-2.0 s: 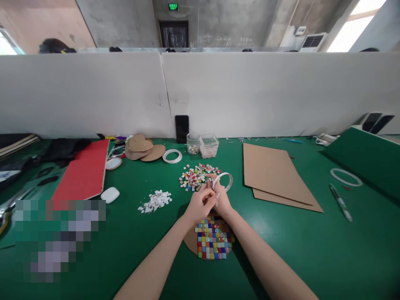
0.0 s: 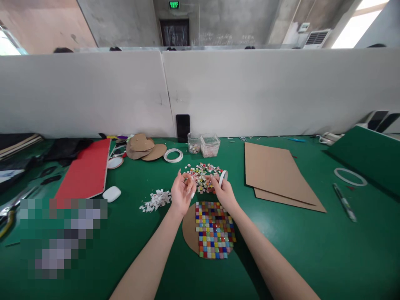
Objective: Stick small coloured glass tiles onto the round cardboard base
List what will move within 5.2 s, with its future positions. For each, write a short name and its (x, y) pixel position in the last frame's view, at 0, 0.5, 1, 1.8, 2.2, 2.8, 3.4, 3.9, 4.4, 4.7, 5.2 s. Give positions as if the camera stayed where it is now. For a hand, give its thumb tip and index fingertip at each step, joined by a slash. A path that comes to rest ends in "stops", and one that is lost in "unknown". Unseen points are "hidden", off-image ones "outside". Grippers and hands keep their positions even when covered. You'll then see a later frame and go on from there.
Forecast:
white double-sided tape roll: (223, 179) (223, 180) (224, 189) (226, 192) (229, 195) (233, 198) (231, 196) stops
small glass tile: hidden (207, 180) (211, 191) hidden hidden hidden (214, 193) stops
left hand: (181, 171)/(190, 180) (206, 182)/(206, 193) (209, 193)/(211, 203) (215, 198)/(214, 206) (214, 198)/(216, 205) (213, 198)/(214, 208) (215, 196)/(217, 206) stops
right hand: (211, 177)/(206, 180) (208, 179)/(213, 189) (216, 190)/(219, 206) (217, 192)/(215, 204) (217, 195)/(217, 209) (216, 199)/(218, 212) (217, 195)/(216, 207) stops

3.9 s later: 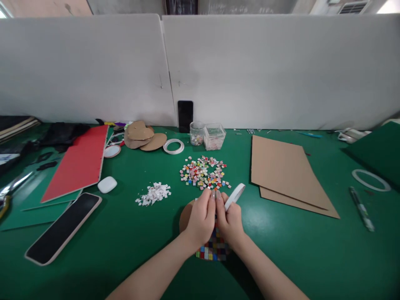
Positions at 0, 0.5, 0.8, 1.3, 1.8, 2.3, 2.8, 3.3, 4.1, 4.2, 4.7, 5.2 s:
right hand: (216, 197)/(215, 209) (219, 195)/(216, 205) (218, 194)/(217, 206) (217, 195)/(217, 207) (219, 193)/(217, 203) (215, 194)/(214, 205) (215, 196)/(218, 209) (217, 195)/(218, 208) (217, 192)/(214, 202) (217, 192)/(216, 204) (218, 192)/(216, 202) (218, 192)/(213, 201)

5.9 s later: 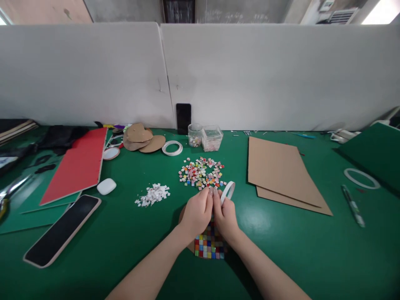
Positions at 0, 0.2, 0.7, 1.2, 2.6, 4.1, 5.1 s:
white double-sided tape roll: (227, 193) (228, 193) (227, 193) (227, 193) (227, 192) (221, 191) (218, 191)
small glass tile: hidden hidden (213, 190) (213, 189) hidden (207, 198) (207, 199)
left hand: (211, 194)/(213, 203) (211, 193)/(213, 203) (212, 191)/(215, 202) (213, 191)/(213, 202) (211, 194)/(212, 203) (203, 201)/(203, 209) (206, 200)/(202, 210)

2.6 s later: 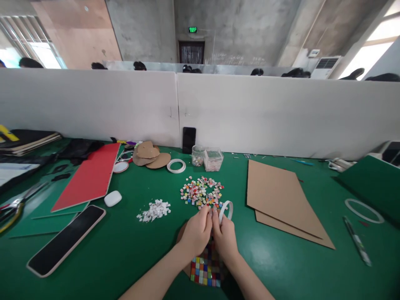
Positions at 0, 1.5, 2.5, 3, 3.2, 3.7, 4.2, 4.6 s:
white double-sided tape roll: (226, 212) (220, 210) (217, 211) (222, 209) (221, 210) (217, 211) (213, 215) (212, 214)
left hand: (210, 213)/(211, 223) (202, 220)/(202, 228) (206, 218)/(201, 229) (207, 223)/(203, 235) (203, 216)/(202, 231) (204, 216)/(202, 227) (201, 217)/(203, 226) (199, 217)/(202, 227)
right hand: (213, 211)/(208, 218) (209, 210)/(210, 224) (207, 212)/(209, 227) (214, 209)/(216, 224) (212, 211)/(215, 226) (208, 214)/(207, 226) (203, 218)/(198, 225) (202, 219)/(197, 225)

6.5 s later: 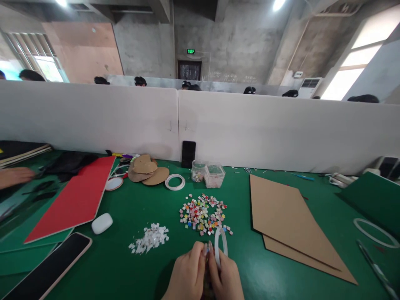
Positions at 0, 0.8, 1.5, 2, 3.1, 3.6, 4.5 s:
left hand: (201, 253)/(206, 262) (202, 248)/(207, 259) (199, 243)/(202, 244) (204, 245)/(208, 256) (204, 248)/(203, 264) (204, 253)/(204, 267) (203, 254)/(205, 266)
right hand: (210, 252)/(203, 259) (207, 251)/(200, 255) (208, 251)/(203, 260) (208, 250)/(199, 248) (219, 243)/(218, 254) (235, 231)/(223, 240) (206, 255)/(200, 263)

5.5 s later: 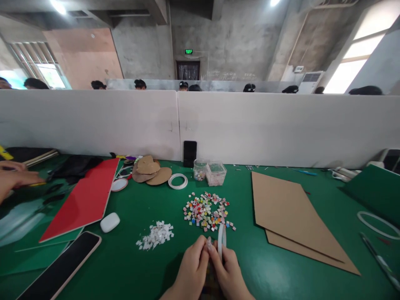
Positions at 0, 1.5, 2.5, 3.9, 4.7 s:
left hand: (208, 244)/(210, 257) (212, 242)/(208, 259) (207, 242)/(210, 238) (200, 229)/(200, 246) (173, 212)/(168, 218)
right hand: (209, 246)/(205, 259) (215, 244)/(212, 260) (214, 243)/(213, 260) (212, 243)/(210, 255) (219, 240)/(216, 249)

